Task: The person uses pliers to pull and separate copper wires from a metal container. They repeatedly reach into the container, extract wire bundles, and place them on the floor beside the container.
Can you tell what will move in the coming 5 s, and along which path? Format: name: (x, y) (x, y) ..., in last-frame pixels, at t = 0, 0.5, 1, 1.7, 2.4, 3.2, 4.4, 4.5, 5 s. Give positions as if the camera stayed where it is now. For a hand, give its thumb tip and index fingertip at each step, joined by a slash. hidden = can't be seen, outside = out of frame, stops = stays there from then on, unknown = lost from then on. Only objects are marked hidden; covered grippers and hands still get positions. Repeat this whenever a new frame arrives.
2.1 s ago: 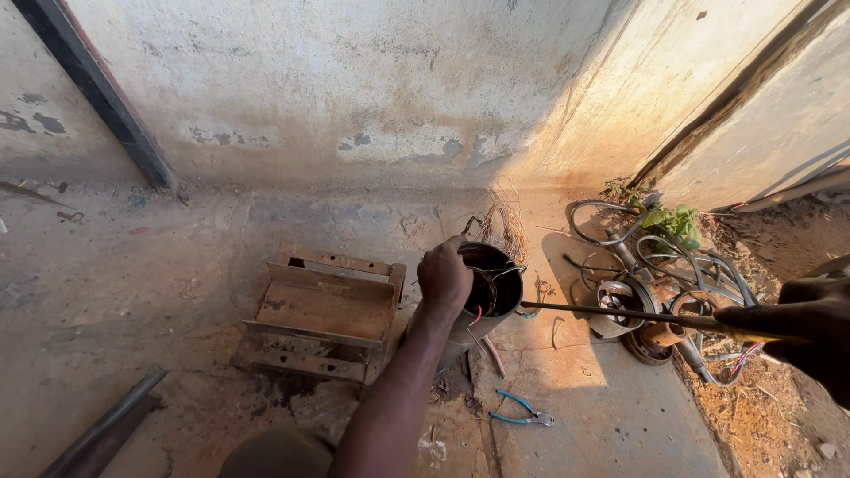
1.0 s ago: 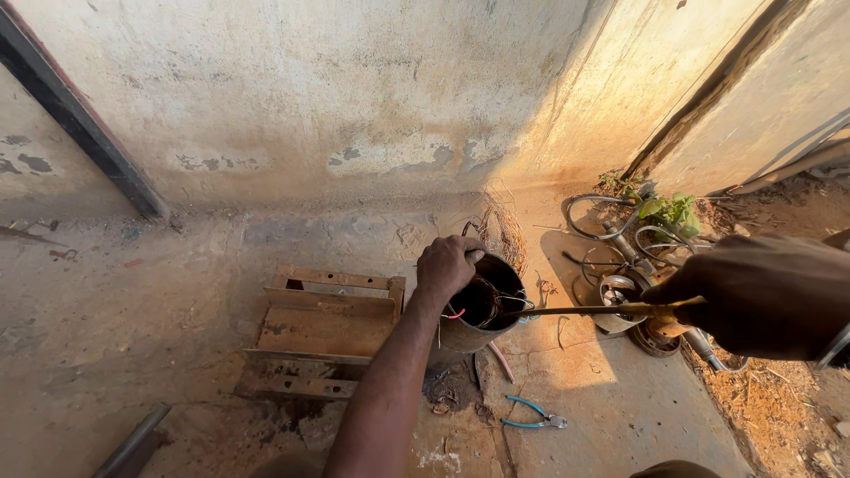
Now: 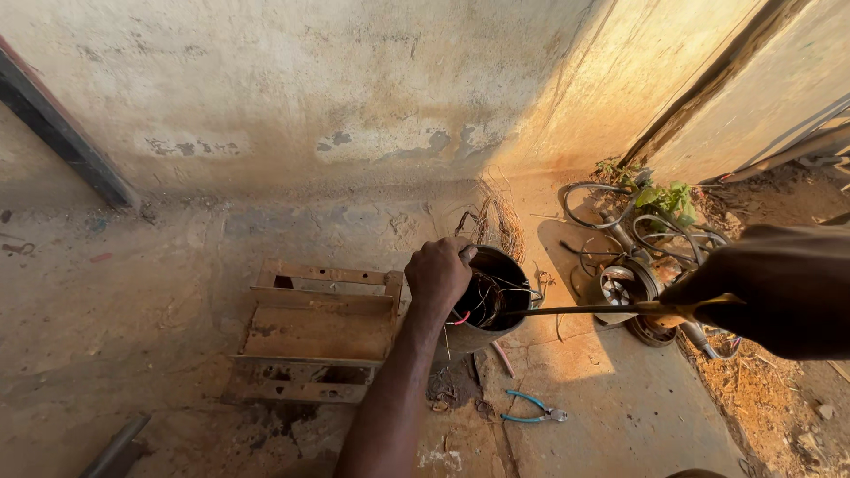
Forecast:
long yellow-handled screwdriver: (618, 309) (575, 374) (638, 338) (631, 351) (623, 405) (649, 361) (630, 355) (630, 361) (556, 383)
left hand: (469, 252)/(464, 248) (479, 244)/(475, 242) (468, 258)/(466, 242) (472, 256)/(473, 250) (474, 256)/(478, 242) (479, 253)/(477, 239) (483, 263)/(461, 247) (484, 256)/(463, 249) (473, 238)/(456, 254)
right hand: (685, 324)/(661, 320) (654, 434)/(633, 398) (723, 354)/(690, 342) (706, 401)/(677, 373) outside/(677, 408) (761, 433)/(706, 371) (716, 417)/(658, 360) (714, 427)/(651, 362) (606, 477)/(599, 438)

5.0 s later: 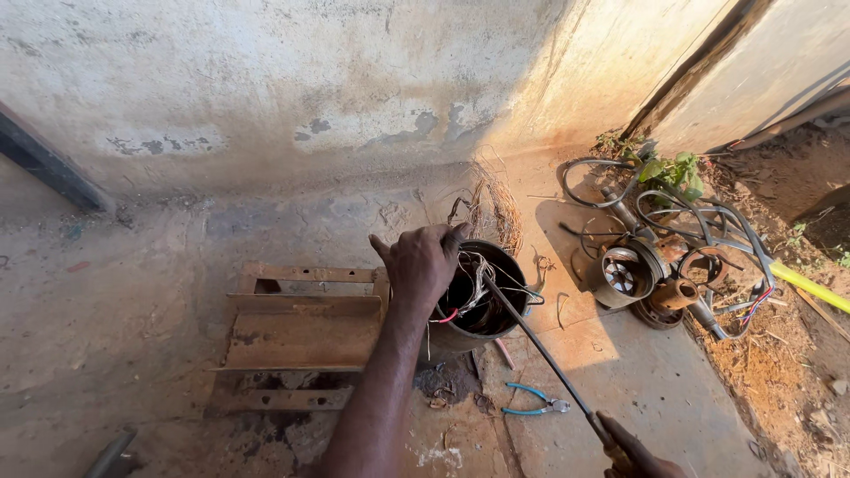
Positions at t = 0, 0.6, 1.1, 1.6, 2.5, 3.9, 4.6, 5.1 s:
long yellow-handled screwdriver: (560, 376) (554, 389) (535, 419) (510, 423) stops
pliers with a pink handle: (494, 355) (494, 355) (494, 355) (510, 357) (557, 364) (547, 302) (532, 302) (523, 271)
cylindrical metal container: (471, 303) (473, 322) (468, 307) (468, 295) (471, 325) (468, 309) stops
copper wire bundle: (475, 285) (513, 295) (513, 295) (513, 295) (513, 295) (492, 287) (495, 291) (490, 261)
left hand: (464, 232)/(449, 248) (481, 254)/(468, 251) (458, 252)/(451, 231) (454, 252)/(455, 240) (485, 280)/(463, 228) (468, 238)/(456, 231) (489, 240)/(470, 228) (497, 278)/(462, 219)
right hand: (616, 466)/(608, 426) (517, 423)/(530, 426) (531, 431)/(540, 427) (473, 347)/(482, 333) (591, 408)/(538, 368) (581, 334)/(568, 316) (553, 358)/(541, 309) (537, 274)/(551, 258)

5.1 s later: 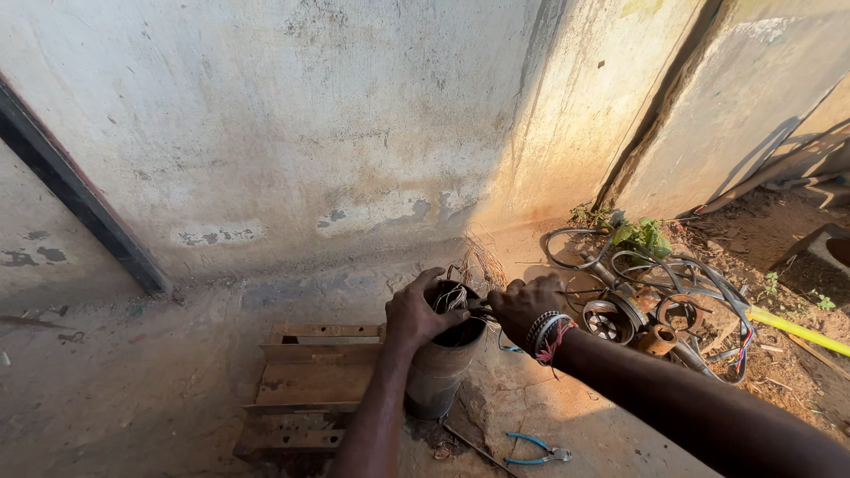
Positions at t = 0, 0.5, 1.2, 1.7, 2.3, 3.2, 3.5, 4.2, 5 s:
pliers with a pink handle: (483, 309) (495, 315) (502, 324) (501, 318) (496, 336) (495, 326) (514, 309) (528, 309) (486, 335)
copper wire bundle: (453, 297) (447, 306) (472, 312) (475, 325) (495, 338) (497, 331) (485, 322) (491, 315) (462, 316)
left hand: (465, 317)/(440, 275) (442, 288)/(437, 286) (467, 300)/(449, 305) (463, 291)/(459, 288) (428, 266)/(425, 290) (428, 269)/(425, 292) (431, 270)/(425, 282) (502, 363)/(479, 343) (492, 313)/(464, 308)
right hand: (496, 313)/(508, 303) (532, 333)/(529, 318) (516, 347)/(519, 323) (506, 317)/(512, 310) (487, 355)/(498, 333) (494, 355)/(494, 341) (540, 320)/(519, 309) (552, 338)/(540, 306) (506, 364)/(499, 341)

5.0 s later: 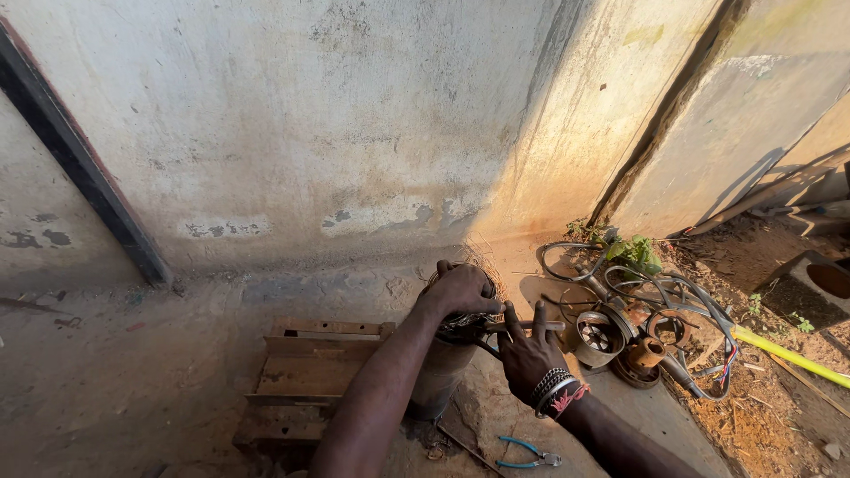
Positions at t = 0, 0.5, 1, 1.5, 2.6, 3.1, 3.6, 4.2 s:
pliers with a pink handle: (494, 332) (495, 346) (492, 362) (498, 346) (501, 341) (492, 335) (513, 341) (478, 340)
cylindrical metal container: (445, 358) (440, 340) (444, 336) (446, 353) (441, 342) stops
copper wire bundle: (471, 312) (476, 298) stops
left hand: (500, 312)/(472, 306) (450, 274)/(432, 277) (453, 287)/(442, 290) (444, 283)/(435, 283) stops
right hand: (513, 360)/(507, 338) (519, 358)/(523, 352) (507, 395)/(505, 365) (526, 366)/(509, 339) (557, 376)/(524, 356) (537, 365)/(499, 337) (566, 374)/(534, 346) (509, 372)/(497, 356)

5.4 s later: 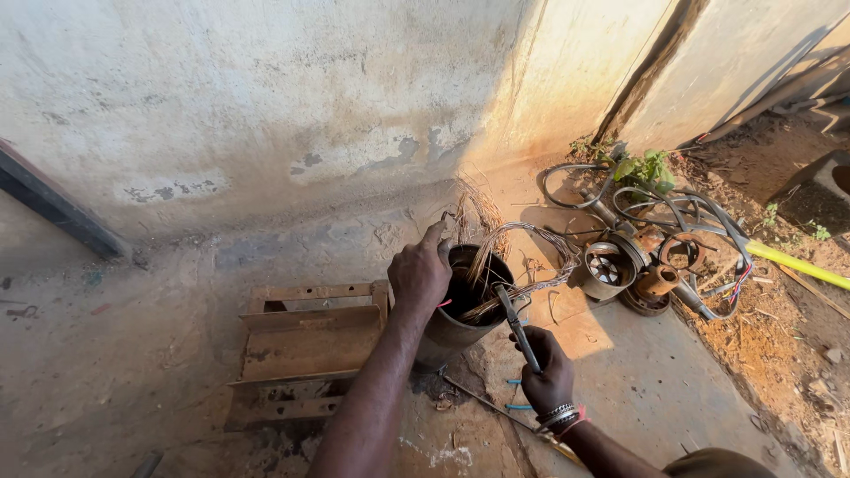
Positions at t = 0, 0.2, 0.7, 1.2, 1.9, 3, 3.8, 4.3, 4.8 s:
long yellow-handled screwdriver: (514, 420) (514, 420) (514, 420) (514, 420) (514, 420) (514, 420) (514, 411) (560, 389) (620, 295)
pliers with a pink handle: (515, 323) (499, 310) (490, 321) (503, 317) (491, 312) (513, 371) (504, 327) stops
cylindrical metal container: (465, 303) (451, 308) (446, 315) (451, 308) (447, 309) (444, 316) (451, 309) (451, 309) (458, 295)
copper wire bundle: (525, 259) (511, 248) (506, 251) (506, 254) (500, 256) (484, 250) (505, 237) (496, 236) (498, 240)
left hand: (446, 240)/(437, 222) (439, 236)/(428, 227) (434, 237)/(423, 233) (435, 247)/(432, 243) (434, 244)/(424, 244) (463, 245)/(446, 238) (518, 236)/(489, 224) (501, 236)/(455, 233) (440, 239)/(432, 231)
right hand: (530, 363)/(524, 328) (531, 373)/(504, 335) (515, 332)/(525, 321) (536, 348)/(521, 341) (515, 315)/(522, 305) (536, 406)/(508, 389) (529, 418)/(531, 399) (596, 392)/(598, 391) (727, 329)/(678, 307)

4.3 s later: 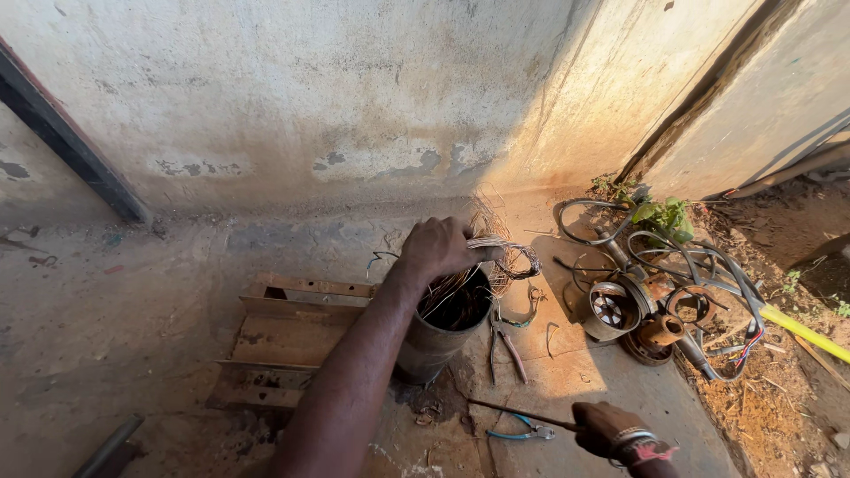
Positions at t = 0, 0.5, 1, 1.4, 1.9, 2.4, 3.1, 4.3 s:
long yellow-handled screwdriver: (545, 420) (585, 325) (473, 291) (525, 309) (552, 342) (479, 287) (512, 326) (567, 341)
cylindrical metal container: (445, 323) (454, 307) (454, 306) (461, 309) (454, 306) (458, 306) (457, 311) (443, 312)
left hand: (503, 254)/(460, 246) (445, 250)/(439, 241) (438, 271)/(442, 249) (433, 266)/(444, 248) (428, 261)/(439, 248) (429, 260)/(440, 249) (428, 269)/(439, 254) (447, 261)/(434, 249)
right hand: (583, 431)/(586, 430) (715, 378)/(669, 350) (619, 268)/(556, 284) (673, 319)/(604, 310) (681, 388)/(637, 352) (612, 315)/(560, 309) (632, 401)/(613, 352) (644, 428)/(604, 377)

